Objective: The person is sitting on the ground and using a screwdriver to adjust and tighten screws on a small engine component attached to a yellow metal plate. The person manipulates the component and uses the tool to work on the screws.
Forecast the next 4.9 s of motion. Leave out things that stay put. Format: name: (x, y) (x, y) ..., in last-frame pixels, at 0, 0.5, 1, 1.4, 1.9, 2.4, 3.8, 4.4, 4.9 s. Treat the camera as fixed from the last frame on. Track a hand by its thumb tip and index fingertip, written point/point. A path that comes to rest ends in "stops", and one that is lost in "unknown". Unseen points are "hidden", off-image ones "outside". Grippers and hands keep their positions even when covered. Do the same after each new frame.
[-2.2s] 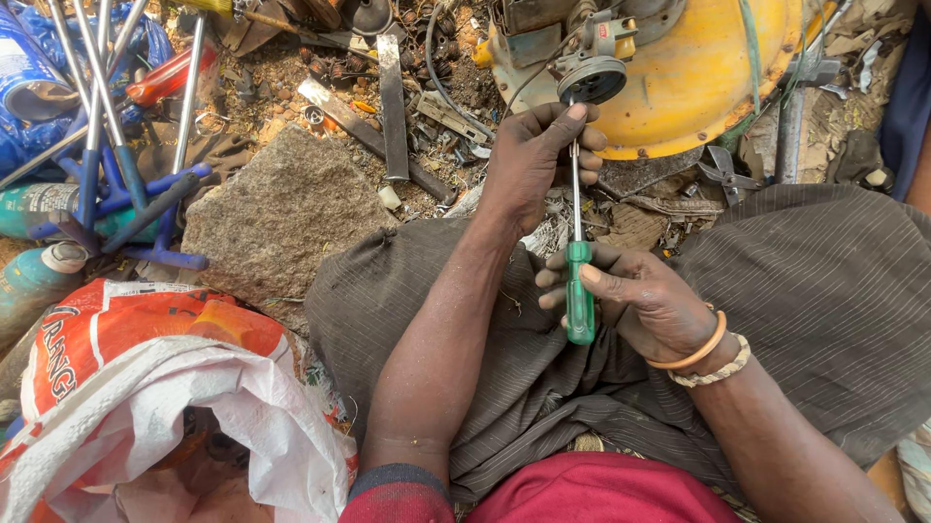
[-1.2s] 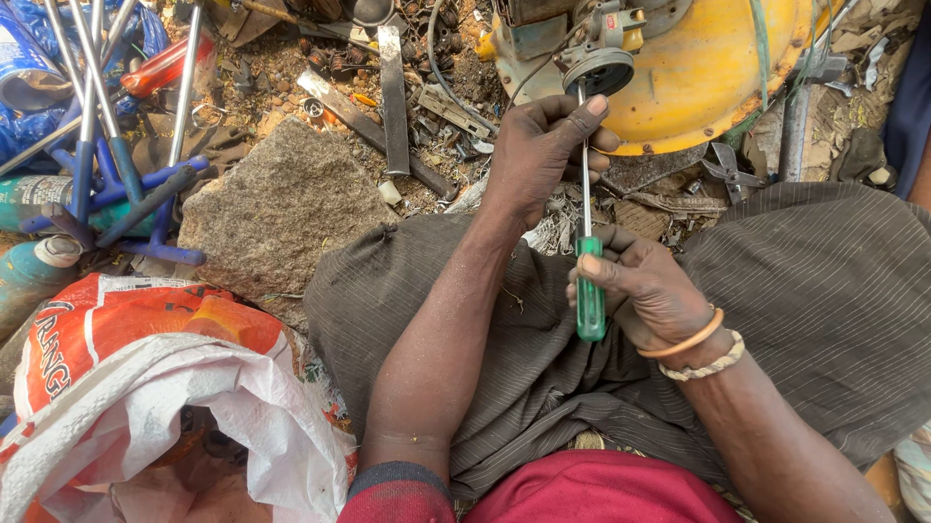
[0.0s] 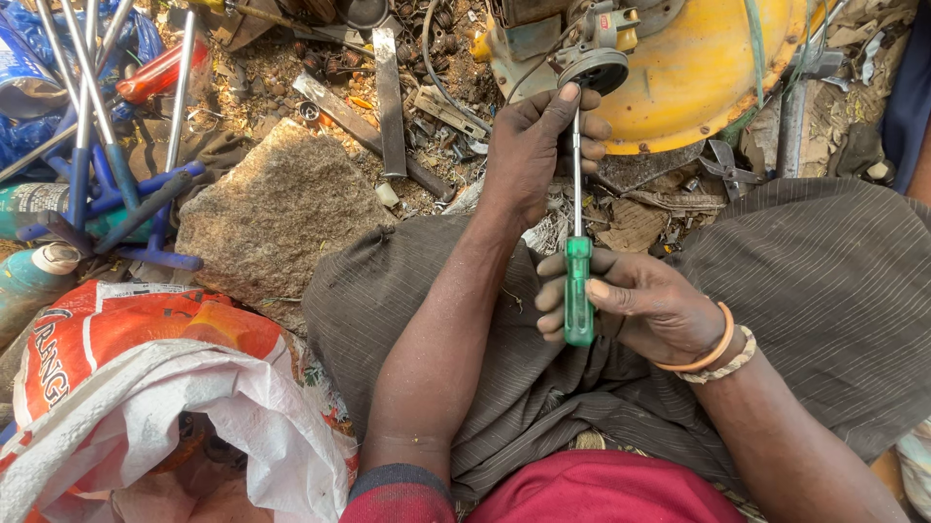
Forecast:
green-handled screwdriver: (577, 241) (695, 266) outside outside outside outside outside (879, 226) (858, 239)
small engine on yellow metal plate: (655, 46) (655, 46) (655, 46) (655, 46) (655, 46) (655, 46) hidden (750, 86) (764, 94)
left hand: (570, 90)/(594, 100) (514, 70)/(525, 93) (444, 106)/(444, 105) (548, 66)/(544, 33) (491, 117)/(487, 76) (538, 126)/(527, 132) unknown
right hand: (596, 288)/(555, 270) (684, 316)/(655, 278) outside outside outside outside outside (895, 248)/(877, 237) (878, 261)/(860, 257)

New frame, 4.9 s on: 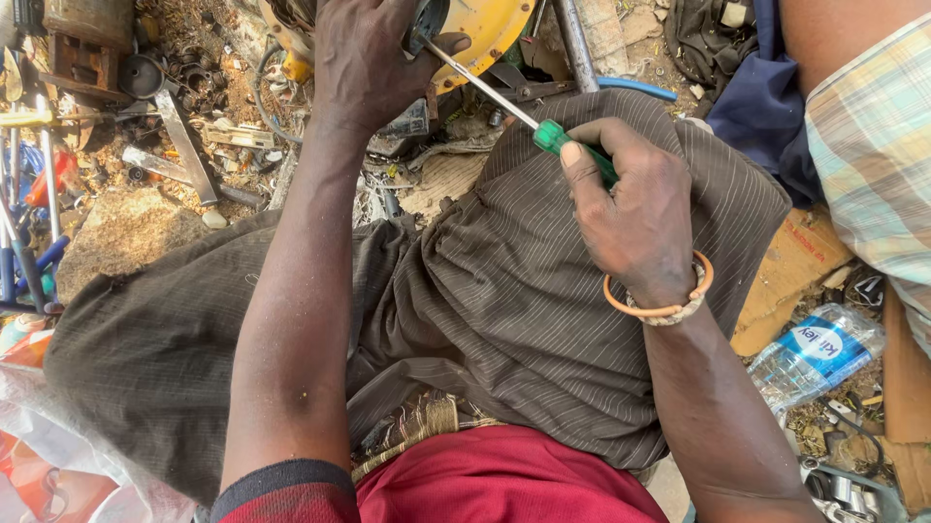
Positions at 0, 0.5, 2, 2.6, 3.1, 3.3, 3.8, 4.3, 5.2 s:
small engine on yellow metal plate: (407, 17) (409, 24) outside stops
left hand: (464, 48)/outside (434, 53)/outside (457, 67)/(483, 55) (449, 61)/(476, 46) (441, 57)/(468, 41) (439, 54)/(466, 38) (436, 49)/(462, 36) (430, 51)/(455, 37) (427, 57)/(451, 44)
right hand: (567, 148)/(568, 147) (559, 156)/(580, 134) (538, 145)/(543, 125) (545, 152)/(564, 116) (536, 149)/(537, 137) (548, 139)/(558, 113) (538, 156)/(549, 138) (538, 154)/(545, 129) (535, 160)/(553, 124)

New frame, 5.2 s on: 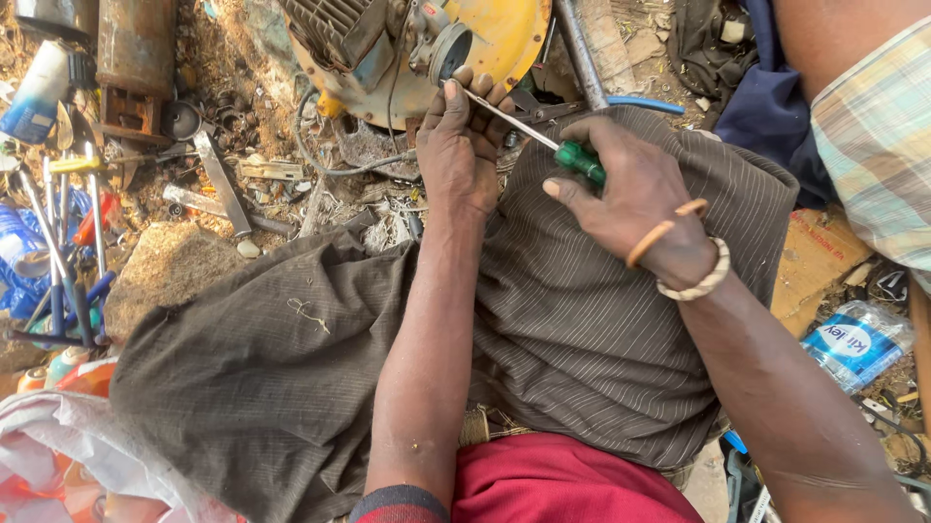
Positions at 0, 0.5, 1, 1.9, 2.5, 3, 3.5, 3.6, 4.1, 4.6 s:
green-handled screwdriver: (560, 150) (601, 117) (595, 123) (392, 229) (410, 228) (408, 229) (407, 229) (408, 229) (409, 227) (399, 199)
left hand: (448, 88)/(469, 74) (443, 77)/(459, 63) (434, 68)/(455, 55) (325, 193)/(353, 188) (350, 187)/(378, 182) (347, 190)/(375, 185) (345, 190)/(373, 185) (346, 190)/(374, 185) (348, 188)/(377, 183) (375, 139)/(396, 138)
right hand: (556, 176)/(571, 142) (611, 135)/(602, 126) (609, 131)/(601, 122) (464, 66)/(465, 89) (465, 68)/(462, 81) (461, 69)/(458, 81) (484, 69)/(473, 63) (493, 59)/(477, 54) (502, 45)/(494, 52) (484, 62)/(487, 56)

